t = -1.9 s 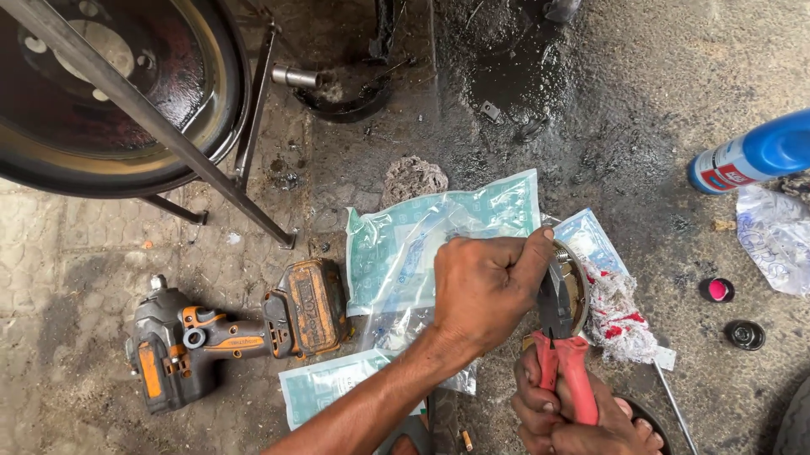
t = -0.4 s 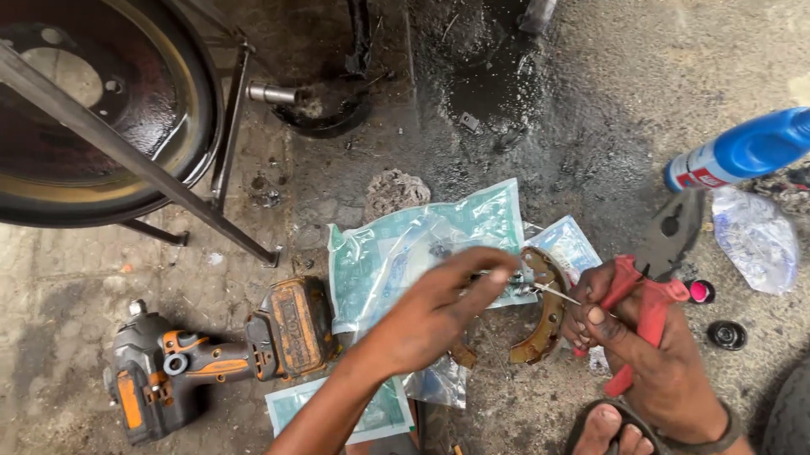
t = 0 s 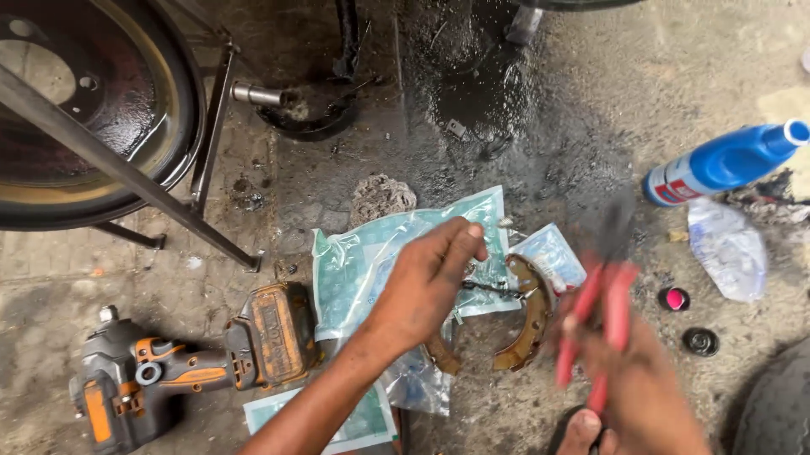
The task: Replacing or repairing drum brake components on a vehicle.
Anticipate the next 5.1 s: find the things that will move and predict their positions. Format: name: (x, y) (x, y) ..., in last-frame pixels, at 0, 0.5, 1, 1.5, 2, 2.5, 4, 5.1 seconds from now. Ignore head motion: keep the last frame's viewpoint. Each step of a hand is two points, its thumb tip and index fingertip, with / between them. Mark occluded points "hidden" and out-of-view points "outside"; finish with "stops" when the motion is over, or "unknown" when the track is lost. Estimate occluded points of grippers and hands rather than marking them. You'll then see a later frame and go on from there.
red-handled pliers: (605, 284) (538, 316) (543, 311) (541, 312) (533, 330) (533, 384) (535, 353) (540, 361)
thin wire brake spring: (496, 225) (526, 228) (520, 234) (520, 234) (494, 266) (476, 316) (498, 288) (426, 244)
left hand: (480, 225)/(485, 262) (500, 231)/(500, 263) (505, 236)/(513, 271) (500, 237)/(509, 271) (490, 274)/(480, 286) (426, 375)/(439, 324) (474, 326)/(471, 326) (413, 252)/(417, 251)
right hand: (575, 326)/(583, 271) (524, 362)/(523, 314) (533, 352)/(523, 313) (532, 351)/(525, 315) (527, 372)/(535, 311) (549, 400)/(548, 341) (546, 407)/(534, 377) (554, 411)/(544, 370)

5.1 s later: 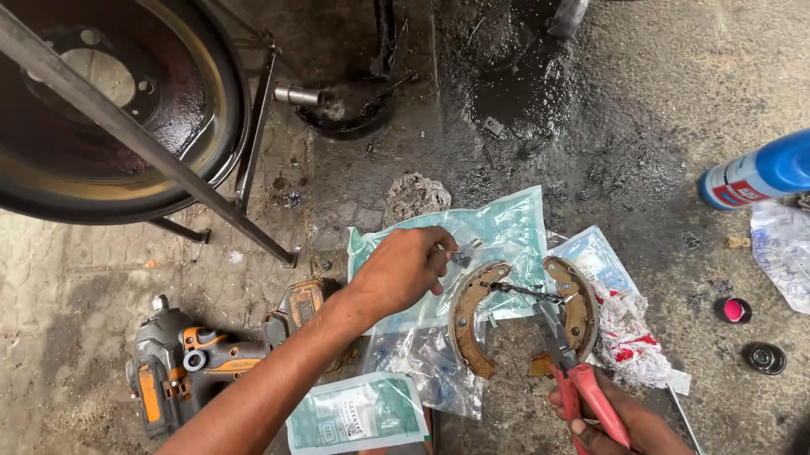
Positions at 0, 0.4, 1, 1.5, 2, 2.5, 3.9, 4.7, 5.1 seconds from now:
red-handled pliers: (572, 370) (574, 370) (603, 363) (620, 367) (611, 350) (599, 333) (642, 375) (658, 326) (603, 356)
thin wire brake spring: (463, 249) (471, 239) (489, 238) stops
thin wire brake spring: hidden hidden hidden hidden hidden (534, 268) (607, 283) (574, 266) (564, 269)
left hand: (445, 254)/(449, 252) (447, 242)/(455, 246) (479, 354)/(497, 339) (498, 354)/(517, 334) (532, 269)/(525, 283) (545, 272)/(536, 268) (596, 288)/(605, 288) (560, 276)/(590, 297) (556, 273)/(565, 319)
right hand: (586, 424)/(576, 380) (578, 423)/(572, 377) (614, 423)/(598, 371) (622, 424)/(604, 370) (608, 404)/(601, 355) (591, 377)/(590, 336) (596, 397)/(611, 334) (632, 364)/(645, 308) (609, 414)/(584, 364)

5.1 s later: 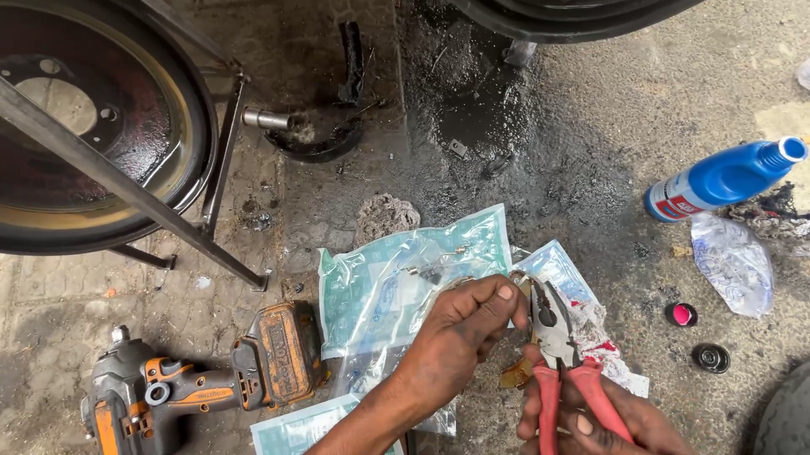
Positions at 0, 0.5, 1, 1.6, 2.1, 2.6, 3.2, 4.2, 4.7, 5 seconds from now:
red-handled pliers: (563, 361) (571, 365) (568, 352) (564, 360) (572, 354) (596, 333) (618, 307) (583, 345) (568, 329) (567, 328)
thin wire brake spring: (520, 282) (524, 291) (523, 296) (534, 282) (517, 277) (554, 321) (545, 315) (533, 243) (540, 255) (543, 252)
left hand: (509, 287)/(520, 329) (513, 294)/(514, 344) (517, 297)/(497, 341) (528, 290)/(533, 323) (507, 276)/(537, 291) (542, 308)/(568, 309) (543, 318)/(534, 342) (521, 254)/(521, 249) (529, 264)/(529, 258) (527, 264)/(527, 253)
right hand: (571, 418)/(547, 371) (583, 422)/(547, 380) (560, 400)/(554, 348) (562, 402)/(545, 360) (562, 398)/(550, 353) (556, 365)/(566, 329) (591, 361)/(607, 303) (573, 383)/(569, 338) (556, 368)/(546, 336) (555, 361)/(553, 310)

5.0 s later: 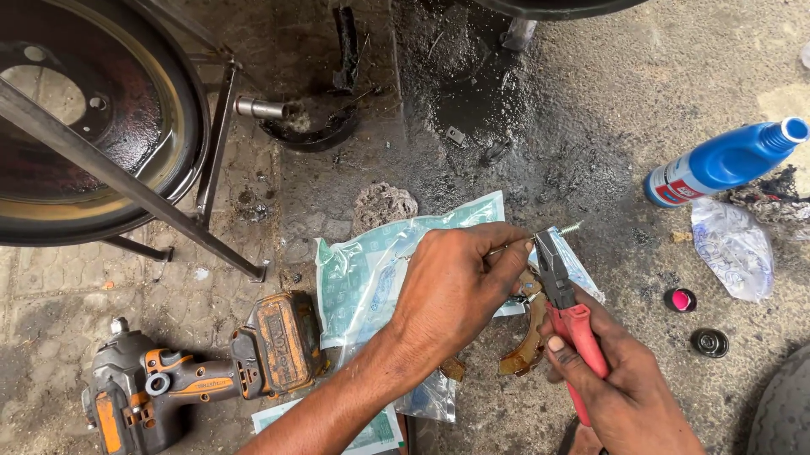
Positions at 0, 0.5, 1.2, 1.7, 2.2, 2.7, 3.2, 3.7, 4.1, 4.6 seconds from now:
red-handled pliers: (567, 313) (546, 308) (512, 365) (442, 446) stops
linked pair of brake shoes: (496, 324) (496, 324) (496, 324) (496, 324) (496, 324) (496, 324) (496, 324) (496, 324) (475, 320) (472, 325)
thin wire brake spring: (542, 236) (524, 251) (454, 273) (436, 248) hidden hidden hidden hidden hidden hidden
left hand: (524, 249)/(525, 238) (496, 269)/(498, 272) (444, 283)/(444, 283) (448, 336)/(462, 331) (384, 304)/(388, 275) (429, 256)/(430, 248) (467, 271)/(462, 271) (471, 278)/(468, 264) (434, 316)/(418, 297) (426, 305)/(420, 295)
right hand: (555, 347)/(554, 296) (532, 330)/(537, 288) (507, 382)/(515, 322) (505, 355)/(506, 284) (539, 329)/(534, 306) (585, 329)/(576, 301) (588, 320)/(579, 290) (504, 292)/(506, 253) (475, 293)/(467, 276) (467, 291)/(461, 279)

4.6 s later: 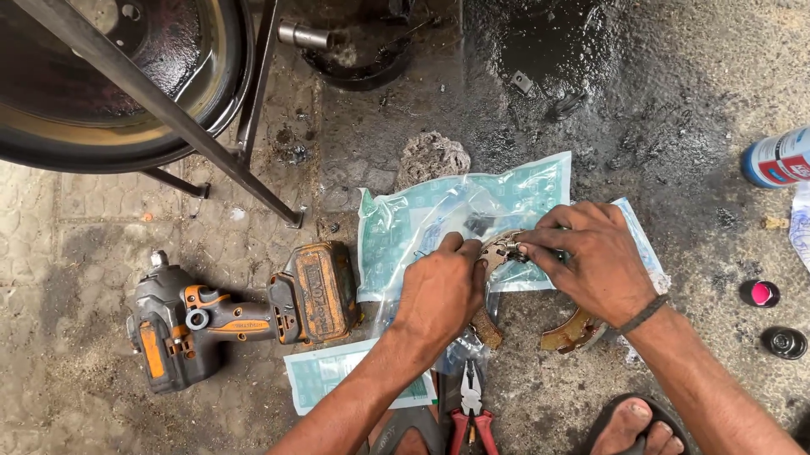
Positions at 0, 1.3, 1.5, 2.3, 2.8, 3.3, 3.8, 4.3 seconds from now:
linked pair of brake shoes: (535, 292) (547, 285) (547, 285) (555, 289) (547, 288) (591, 301) (620, 318) (635, 321)
left hand: (481, 264)/(474, 253) (425, 277)/(456, 254) (428, 276)/(446, 254) (565, 281)/(567, 237) (564, 288)/(557, 258) (608, 279)/(565, 268) (564, 346)/(571, 315) (574, 381)/(575, 328)
right hand: (527, 255)/(521, 241) (590, 246)/(598, 233) (636, 269)/(639, 256) (583, 296)/(620, 259) (583, 289)/(603, 258) (629, 303)/(656, 250) (646, 295)/(680, 238) (659, 295)/(688, 238)

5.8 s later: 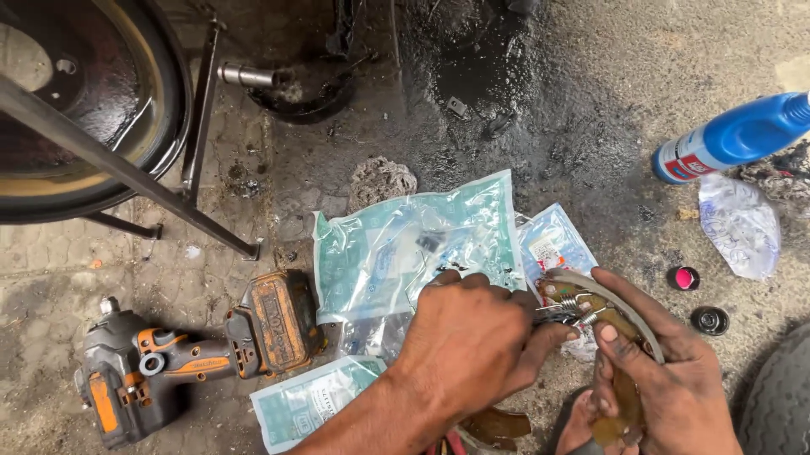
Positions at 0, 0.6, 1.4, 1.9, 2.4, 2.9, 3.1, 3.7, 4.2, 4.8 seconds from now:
linked pair of brake shoes: (566, 354) (562, 319) (566, 346) (544, 364) (533, 373) (555, 362) (556, 363) (540, 361) (490, 324) (479, 315)
left hand: (565, 338)/(505, 342) (560, 297)/(513, 326) (578, 322)/(520, 327) (555, 334)/(509, 326) (544, 355)/(485, 344) (559, 336)/(504, 363) (548, 337)/(527, 339) (554, 331)/(496, 341) (508, 301)/(455, 306) (480, 283)/(473, 262)
right hand: (599, 336)/(603, 283) (586, 297)/(610, 250) (603, 327)/(613, 272) (577, 355)/(587, 298) (565, 374)/(567, 313) (583, 345)/(603, 293) (596, 347)/(619, 298) (576, 342)/(598, 290) (527, 320)/(529, 273) (512, 302)/(509, 260)

